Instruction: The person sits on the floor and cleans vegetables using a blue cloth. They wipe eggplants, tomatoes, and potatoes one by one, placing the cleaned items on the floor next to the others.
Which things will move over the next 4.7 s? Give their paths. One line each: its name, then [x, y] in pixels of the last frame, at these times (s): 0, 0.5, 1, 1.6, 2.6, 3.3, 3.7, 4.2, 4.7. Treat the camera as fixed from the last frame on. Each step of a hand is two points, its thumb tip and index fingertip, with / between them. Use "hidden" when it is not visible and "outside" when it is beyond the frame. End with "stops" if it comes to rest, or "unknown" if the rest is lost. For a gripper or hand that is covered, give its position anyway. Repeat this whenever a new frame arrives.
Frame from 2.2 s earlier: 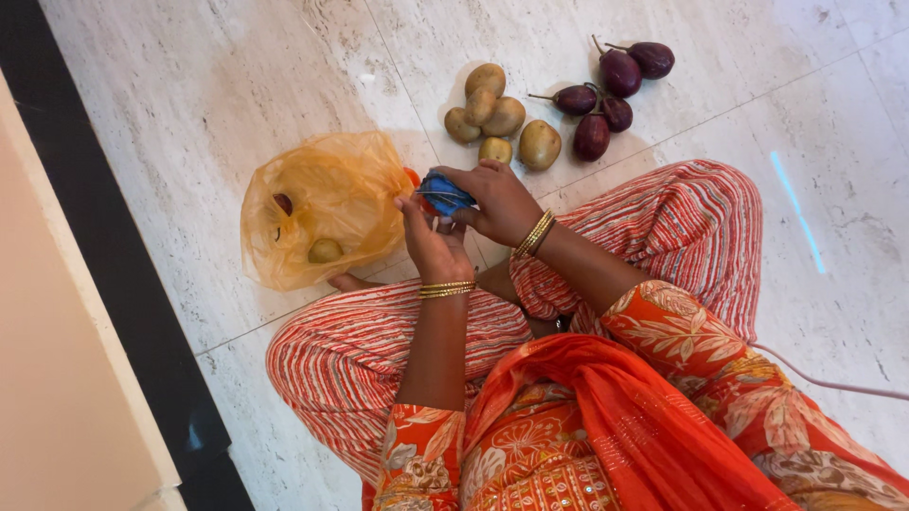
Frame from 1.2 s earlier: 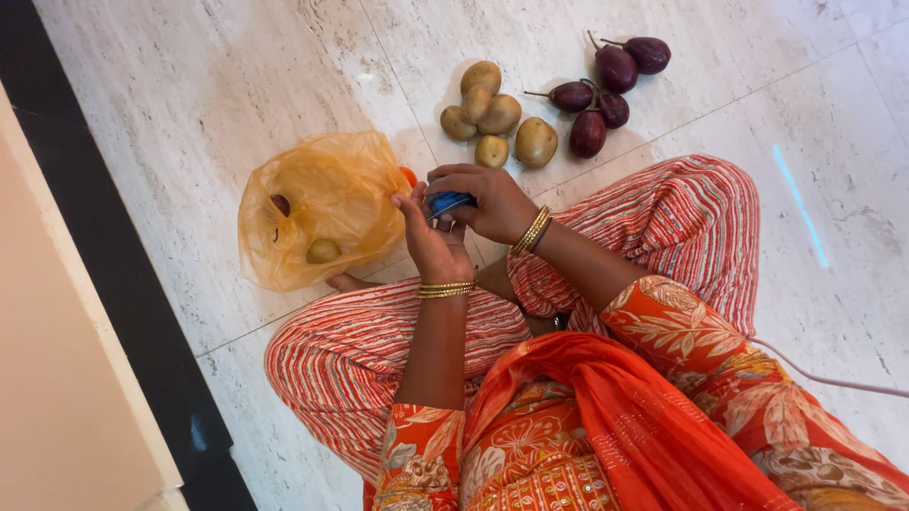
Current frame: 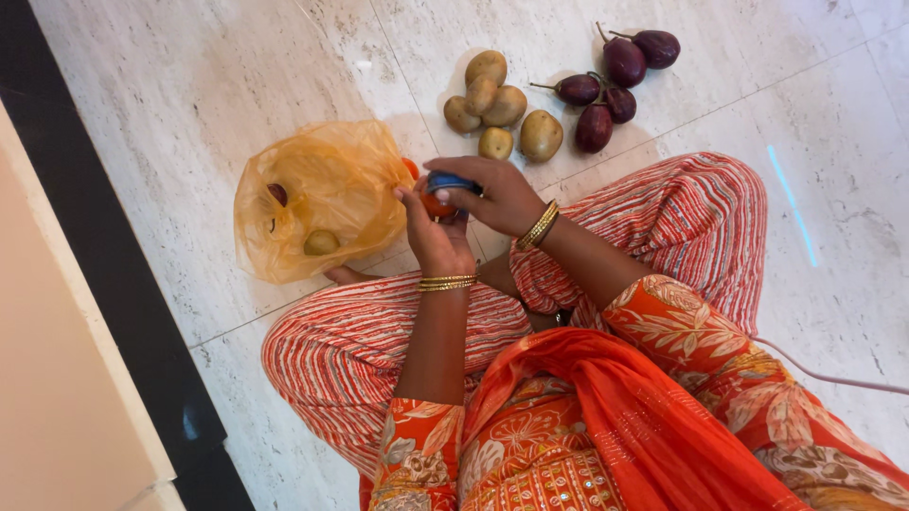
blue cloth: [450, 183] [451, 185] [430, 195] [450, 193] [456, 191] [457, 174] [454, 168] [462, 189] [471, 151]
red tomato: [438, 203] [430, 202] [423, 200] hidden hidden [444, 178] [438, 194] [438, 200] [436, 166]
left hand: [393, 193]/[426, 172] [401, 189]/[440, 177] [384, 196]/[422, 170] [394, 192]/[431, 171] [395, 188]/[439, 166] [387, 194]/[427, 172] [388, 193]/[425, 171] [392, 191]/[425, 173] [380, 181]/[405, 161]
right hand: [446, 197]/[432, 166] [453, 209]/[427, 170] [442, 205]/[423, 173] [446, 204]/[428, 180] [455, 208]/[431, 185] [450, 198]/[430, 159] [451, 189]/[437, 147] [458, 194]/[434, 178] [459, 175]/[453, 131]

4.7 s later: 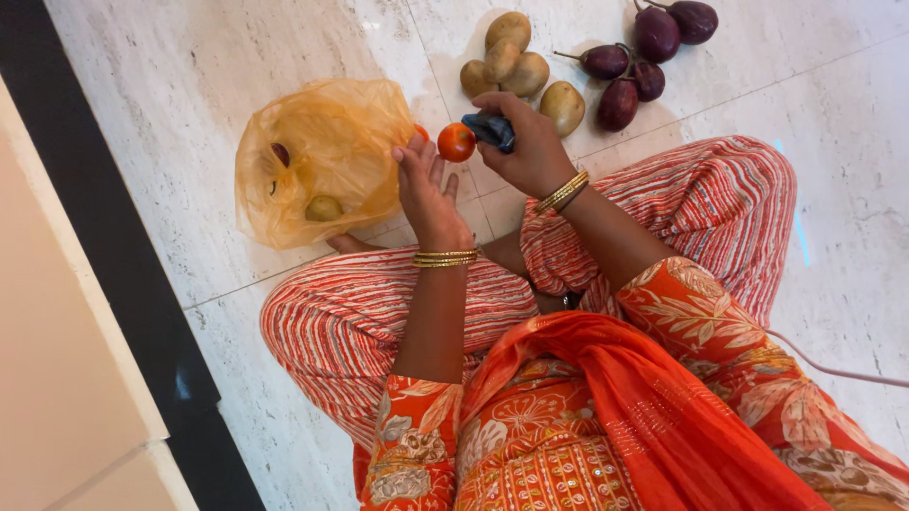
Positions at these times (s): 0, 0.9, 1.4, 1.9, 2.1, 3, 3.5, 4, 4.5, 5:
blue cloth: [490, 131] [451, 137] [435, 126] [406, 101] [417, 86] [406, 138] [439, 113] [462, 121] [480, 119] [462, 121]
red tomato: [456, 142] [440, 118] [431, 106] [383, 83] [373, 85] stops
yellow plastic bag: [324, 160] [309, 159] [247, 179] [236, 131] [251, 132] [228, 136] stops
greenish-brown potato: [324, 209] [324, 209] hidden hidden hidden hidden [222, 136] [434, 119] [465, 137] [462, 143]
left hand: [393, 155]/[417, 137] [267, 157]/[261, 152] [193, 181]/[147, 177] [283, 180]/[277, 161] [286, 178]/[282, 160] [246, 168]/[228, 159] [255, 121]/[219, 126] [451, 111]/[437, 110] [461, 112]/[466, 130] [453, 122]/[455, 121]
right hand: [476, 155]/[473, 108] [464, 135]/[445, 99] [434, 127]/[423, 92] [411, 107]/[381, 78] [421, 85]/[394, 64] [405, 170]/[368, 95] [436, 108]/[422, 84] [474, 94]/[456, 85] [480, 131]/[476, 94] [467, 118]/[459, 95]

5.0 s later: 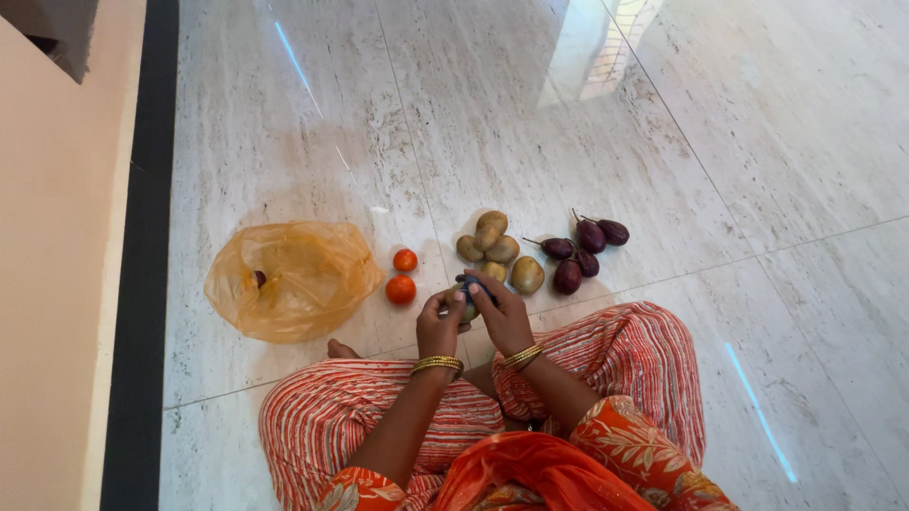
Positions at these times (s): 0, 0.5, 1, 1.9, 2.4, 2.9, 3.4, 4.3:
blue cloth: [467, 291] [469, 291] [449, 289] [458, 302] [461, 295] [460, 305] [466, 295] [466, 300]
greenish-brown potato: [464, 308] [465, 308] [435, 286] [436, 291] [449, 294] [454, 299] [459, 306] [457, 311]
left hand: [459, 292]/[458, 293] [459, 288]/[461, 295] [425, 279]/[432, 287] [428, 285]/[432, 280] [441, 286]/[444, 284] [436, 286]/[443, 284] [453, 290]/[455, 287] [446, 291]/[454, 289]
right hand: [472, 289]/[467, 274] [473, 289]/[465, 274] [453, 305]/[447, 283] [457, 302]/[453, 282] [466, 289]/[456, 276] [458, 307]/[453, 283] [471, 286]/[459, 278] [461, 294]/[452, 282]

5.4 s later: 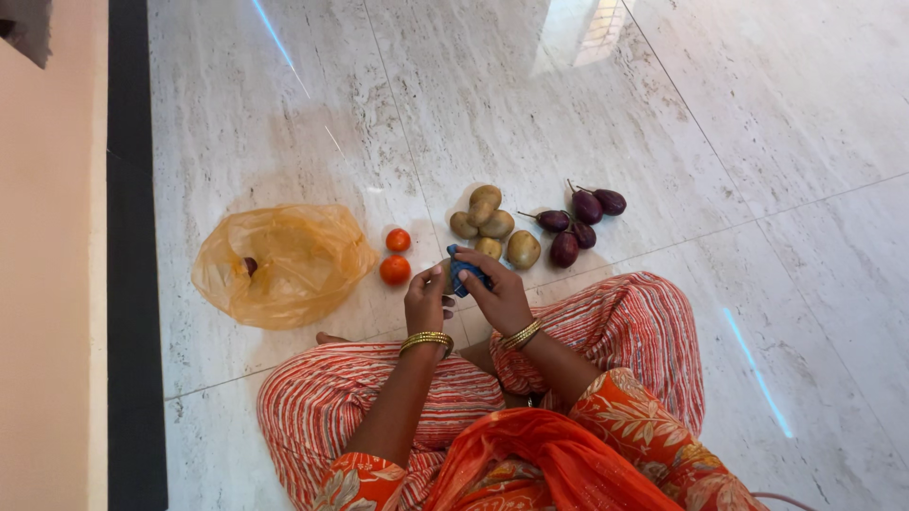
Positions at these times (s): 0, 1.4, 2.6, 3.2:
left hand: [438, 267]/[443, 271] [436, 272]/[436, 259] [419, 266]/[417, 256] [428, 269]/[434, 265]
right hand: [463, 274]/[458, 255] [464, 271]/[455, 256] [448, 287]/[447, 261] [454, 275]/[448, 257]

